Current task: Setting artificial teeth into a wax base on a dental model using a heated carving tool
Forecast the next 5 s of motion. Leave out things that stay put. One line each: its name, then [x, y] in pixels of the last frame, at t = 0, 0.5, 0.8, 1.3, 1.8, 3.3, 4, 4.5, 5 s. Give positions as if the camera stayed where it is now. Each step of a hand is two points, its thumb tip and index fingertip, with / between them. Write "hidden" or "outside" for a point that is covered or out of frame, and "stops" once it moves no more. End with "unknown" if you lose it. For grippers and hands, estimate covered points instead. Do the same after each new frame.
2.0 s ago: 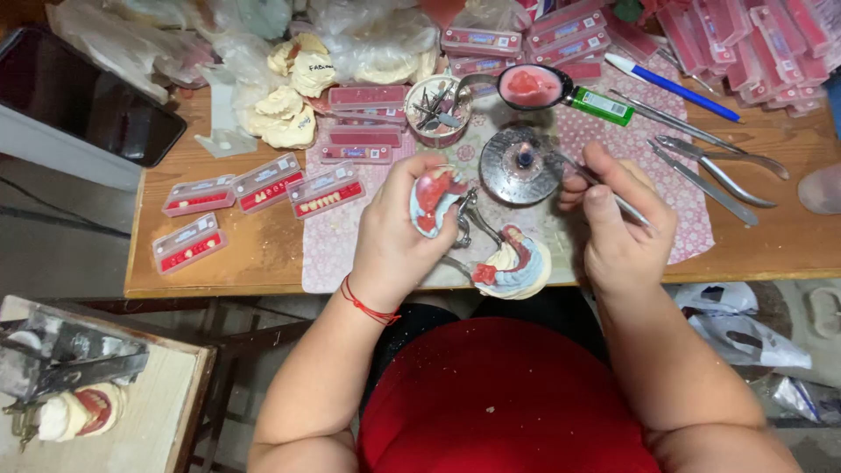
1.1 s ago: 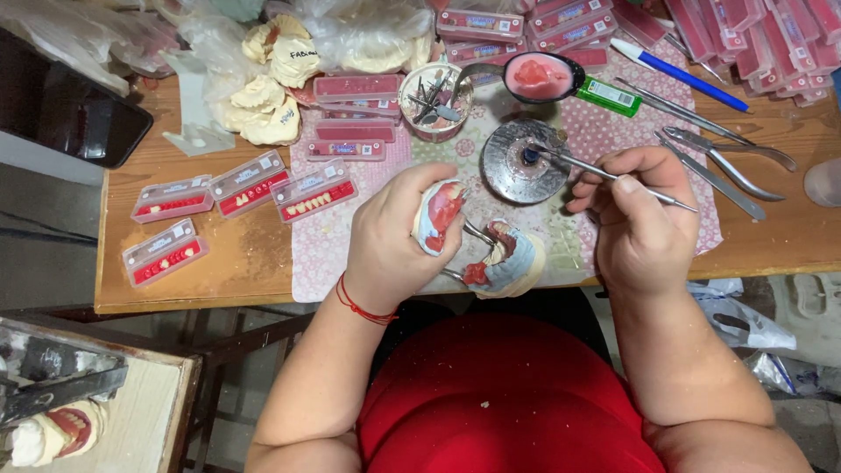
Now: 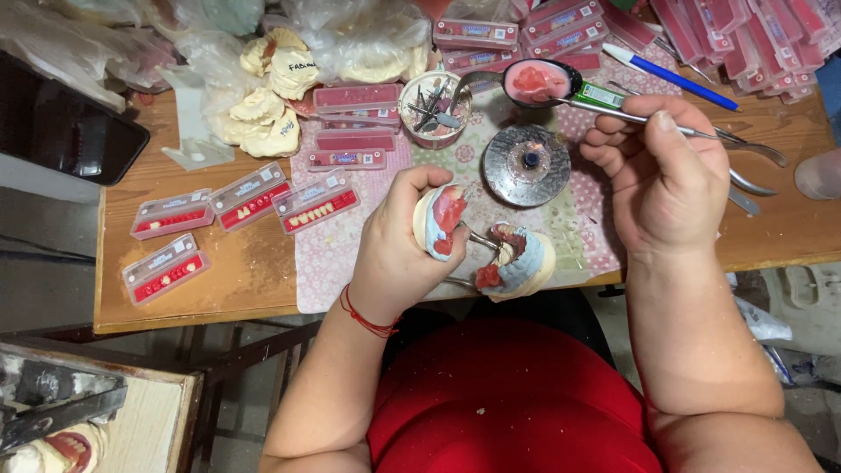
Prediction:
dental model on hinged articulator: [481, 244] [482, 243] [483, 245] [474, 249] [455, 243] [471, 248] [468, 251] [479, 251] [476, 252]
metal wax carving tool: [637, 118] [626, 152] [623, 161] [548, 219] [477, 269] [517, 254] [519, 261] [664, 118] [667, 137]
right hand: [654, 114]/[631, 106] [649, 152]/[629, 143] [646, 161]/[626, 153] [581, 230]/[562, 212] [531, 318]/[500, 294] [558, 276]/[535, 272] [549, 285]/[531, 267] [664, 117]/[657, 103] [665, 139]/[653, 126]

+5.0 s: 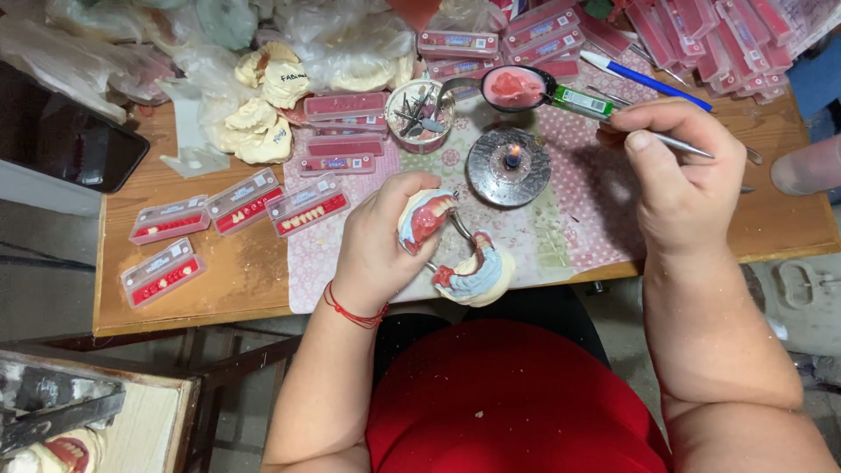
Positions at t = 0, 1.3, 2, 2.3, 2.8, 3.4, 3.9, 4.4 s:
dental model on hinged articulator: [456, 243] [436, 252] [436, 252] [436, 252] [436, 252] [446, 249] [455, 263] [459, 268]
metal wax carving tool: [631, 129] [586, 190] stops
left hand: [437, 223]/[433, 185] [299, 260]/[299, 258] [315, 256]/[318, 257] [483, 324]/[481, 317] [381, 244]/[355, 193] [438, 260]/[447, 189] [469, 271]/[467, 212] [471, 277]/[473, 217]
right hand: [633, 132]/[623, 121] [640, 183]/[644, 170] [602, 233]/[584, 245] [491, 337]/[478, 322] [556, 226]/[562, 212] [535, 216]/[546, 206] [483, 286]/[485, 288] [479, 287]/[487, 295]

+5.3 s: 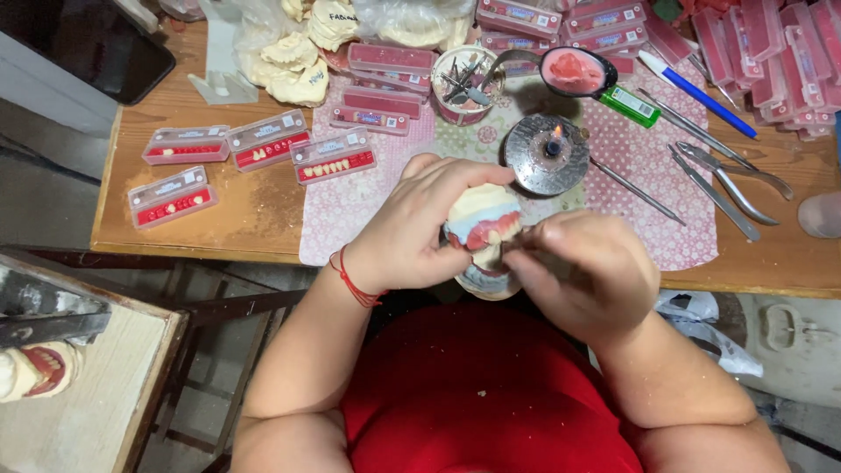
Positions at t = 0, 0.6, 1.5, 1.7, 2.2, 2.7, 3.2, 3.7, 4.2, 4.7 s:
dental model on hinged articulator: [484, 234] [476, 221] [489, 225] [491, 226] [474, 221] [474, 221] [476, 219] [482, 220] [483, 227] [483, 228]
metal wax carving tool: [636, 191] [636, 191] [636, 191] [636, 191] [624, 181] [630, 186] [719, 139] [684, 129] [677, 126] [673, 124]
small artificial tooth: [494, 238] [475, 211] hidden hidden hidden hidden hidden hidden hidden hidden
left hand: [483, 245]/[505, 180] [471, 222]/[481, 165] [488, 218]/[492, 207] [489, 219]/[491, 210] [387, 186]/[381, 188] [376, 184]/[400, 168] [463, 223]/[489, 153] [480, 205]/[483, 153] [471, 203]/[472, 161] [471, 206]/[472, 164]
right hand: [508, 258]/[542, 235] [506, 212]/[502, 179] [506, 208]/[504, 183] [507, 207]/[505, 182] [644, 203]/[651, 203] [648, 224]/[652, 221] [733, 128]/[732, 99] [712, 112]/[669, 114] [693, 112]/[660, 108] [689, 108]/[655, 101]

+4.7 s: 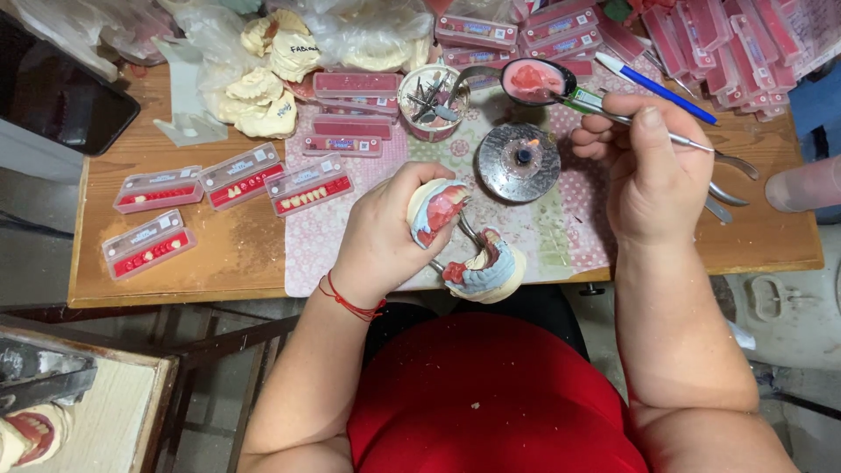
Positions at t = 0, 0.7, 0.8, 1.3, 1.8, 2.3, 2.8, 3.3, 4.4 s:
dental model on hinged articulator: [464, 240] [465, 241] [465, 241] [459, 244] [454, 246] [454, 249] [458, 250] [456, 246] [442, 252]
metal wax carving tool: [631, 124] [621, 151] [621, 151] [548, 196] [530, 240] [530, 243] [659, 120] [591, 184] [604, 189]
left hand: [449, 220]/[445, 180] [453, 219]/[438, 179] [452, 218]/[438, 179] [451, 217]/[439, 184] [451, 217]/[439, 184] [451, 214]/[439, 182] [451, 219]/[444, 182] [458, 212]/[451, 178] [368, 218]/[356, 220]
right hand: [643, 108]/[612, 102] [635, 135]/[605, 138] [634, 135]/[604, 138] [585, 179]/[550, 184] [557, 241]/[528, 227] [546, 242]/[524, 226] [643, 189]/[659, 87] [611, 191]/[601, 182] [620, 188]/[628, 203]

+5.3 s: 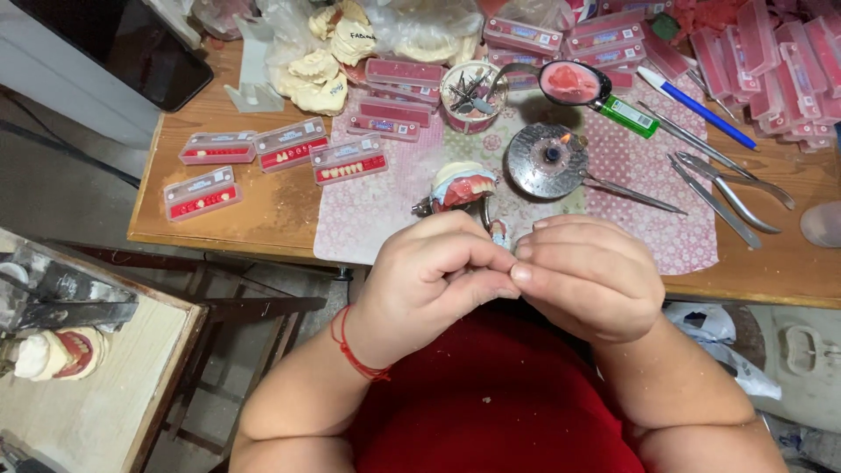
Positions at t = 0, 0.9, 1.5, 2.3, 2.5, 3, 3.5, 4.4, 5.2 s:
dental model on hinged articulator: [465, 194] [466, 213] [465, 222] [467, 226] [466, 227] [465, 223] [467, 215] [488, 215] [484, 214]
small artificial tooth: hidden hidden [484, 241] [485, 246] [482, 241] [477, 230] [470, 210] hidden hidden
left hand: [516, 280]/[508, 269] [467, 212]/[484, 164] [499, 230]/[499, 181] [494, 233]/[498, 188] [493, 232]/[502, 186] [488, 227]/[495, 177] [473, 240]/[465, 156] [477, 218]/[474, 222] [472, 219]/[472, 221]
right hand: [519, 290]/[518, 273] [540, 213]/[551, 204] [483, 235]/[485, 258] [488, 246]/[482, 260] [486, 240]/[477, 256] [504, 226]/[536, 187] [483, 214]/[487, 178] [493, 209]/[490, 181] [493, 210]/[488, 182]

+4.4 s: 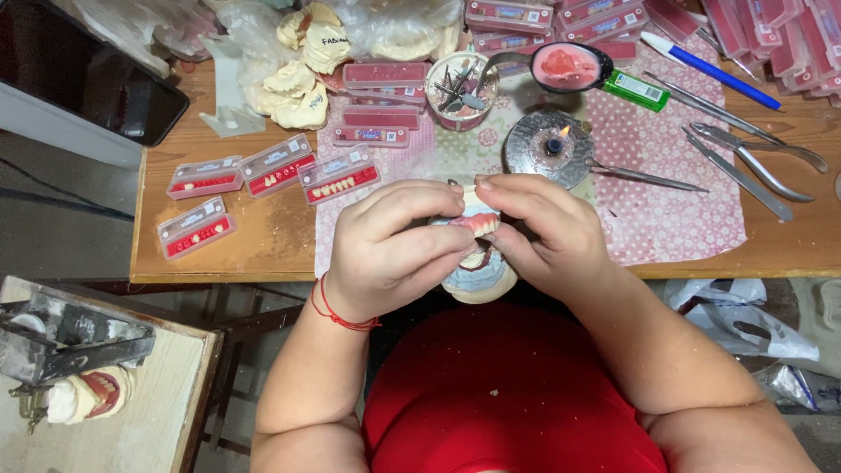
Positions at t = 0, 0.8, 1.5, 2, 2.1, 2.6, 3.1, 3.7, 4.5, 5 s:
left hand: [469, 239]/[467, 243] [465, 239]/[465, 241] [472, 243]/[467, 260] [472, 258]/[473, 268] [470, 257]/[472, 267] [470, 255]/[474, 265] [465, 244]/[468, 260] [464, 254]/[471, 263] [464, 248]/[467, 260] [467, 251]/[468, 252]
right hand: [489, 219]/[482, 190] [488, 220]/[479, 191] [487, 238]/[478, 214] stops

